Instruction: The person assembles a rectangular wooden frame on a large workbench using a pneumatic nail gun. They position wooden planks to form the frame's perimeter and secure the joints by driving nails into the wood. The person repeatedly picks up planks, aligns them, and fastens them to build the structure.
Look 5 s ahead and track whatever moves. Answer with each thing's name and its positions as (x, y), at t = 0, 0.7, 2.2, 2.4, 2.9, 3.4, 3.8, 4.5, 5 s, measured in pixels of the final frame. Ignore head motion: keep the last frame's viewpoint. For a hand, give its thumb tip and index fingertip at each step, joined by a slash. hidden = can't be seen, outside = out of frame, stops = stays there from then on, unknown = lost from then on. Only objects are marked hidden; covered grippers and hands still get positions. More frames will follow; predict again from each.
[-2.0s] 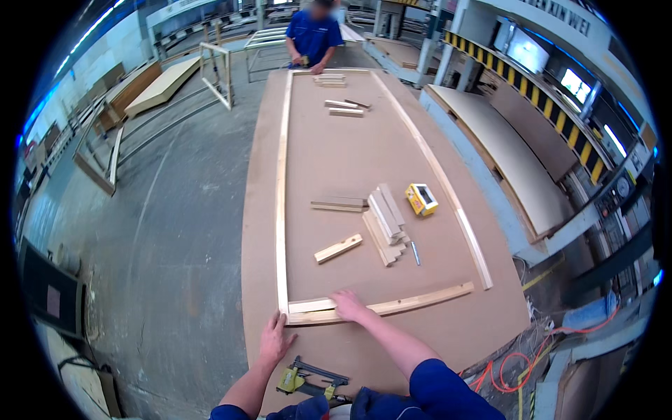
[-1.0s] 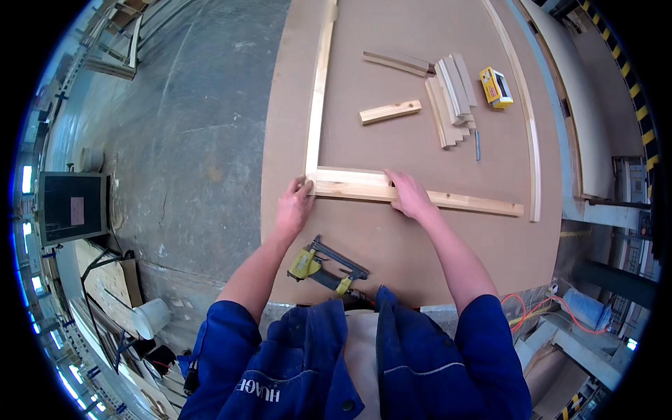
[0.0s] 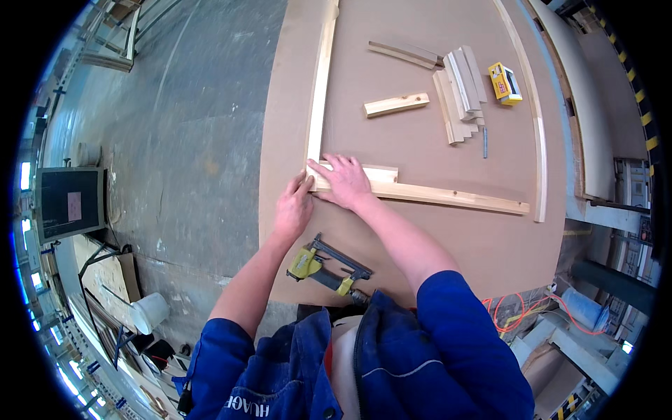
yellow-green pneumatic nail gun: (323, 267) (322, 263) (301, 196) (302, 197) (293, 200) (300, 202) (303, 201) (302, 185) (303, 187)
left hand: (308, 200)/(310, 178) (322, 268)/(309, 274) (305, 206)/(293, 211) (308, 207)/(298, 210) (298, 209)/(290, 213) (305, 211)/(296, 214) (305, 212)/(295, 216) (307, 195)/(298, 200) (308, 198)/(298, 203)

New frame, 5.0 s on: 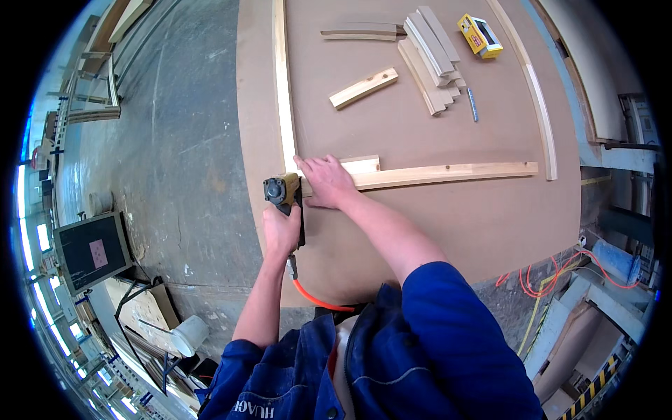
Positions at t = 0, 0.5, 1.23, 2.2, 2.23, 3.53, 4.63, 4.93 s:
yellow-green pneumatic nail gun: (284, 197) (245, 203) (294, 172) (301, 184) (302, 184) (334, 175) (326, 230) (322, 221)
short pale wooden block: (355, 166) (355, 165) (343, 168) (344, 169) (344, 168) (356, 164) (337, 168) (337, 168)
left hand: (295, 205)/(289, 212) (252, 199)/(255, 206) (290, 187)/(284, 179) (291, 199)/(291, 187) (291, 200)/(291, 187) (322, 191)/(319, 179) (313, 242)/(307, 238) (318, 228)/(311, 226)
right hand: (309, 200)/(299, 157) (306, 198)/(299, 157) (370, 165)/(378, 156) (367, 169)/(380, 160) (368, 169)/(381, 160) (365, 170)/(375, 158) (436, 228)/(439, 214) (478, 285)/(481, 276)

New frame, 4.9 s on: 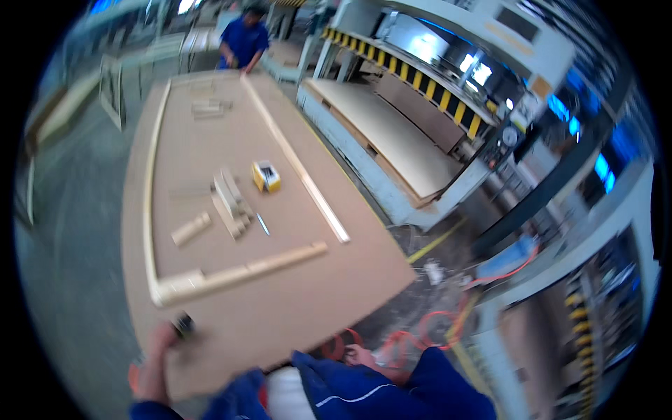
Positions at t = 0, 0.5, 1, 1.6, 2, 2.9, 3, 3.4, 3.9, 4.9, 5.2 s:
yellow-green pneumatic nail gun: (182, 327) (243, 332) (283, 316) (296, 306) (295, 312) stops
short finger-jointed wooden block: (224, 216) (224, 216) (224, 216) (224, 216) (224, 216) (254, 238) (271, 244) (286, 248) (298, 248) stops
long wooden plank: (291, 155) (291, 155) (291, 155) (287, 159) (282, 152) (288, 168) (290, 176) (290, 182) (290, 185) (289, 186) (282, 156)
left hand: (182, 336)/(177, 335) (238, 346)/(234, 340) (281, 330)/(270, 320) (296, 316)/(284, 307) (246, 245)/(227, 235) (248, 275)/(239, 266) (256, 275)/(249, 267) (255, 263)/(259, 255) (274, 260)/(274, 254) (262, 284)/(258, 273) (267, 284)/(261, 272)
right hand: (344, 356)/(345, 350) (360, 318)/(359, 311) (351, 257)/(353, 248) (323, 259)/(329, 246) (327, 261)/(324, 236) (324, 259)/(319, 248) (324, 259)/(317, 246) (323, 260)/(316, 235) (322, 262)/(309, 236) (319, 263)/(308, 240) (319, 264)/(309, 244)

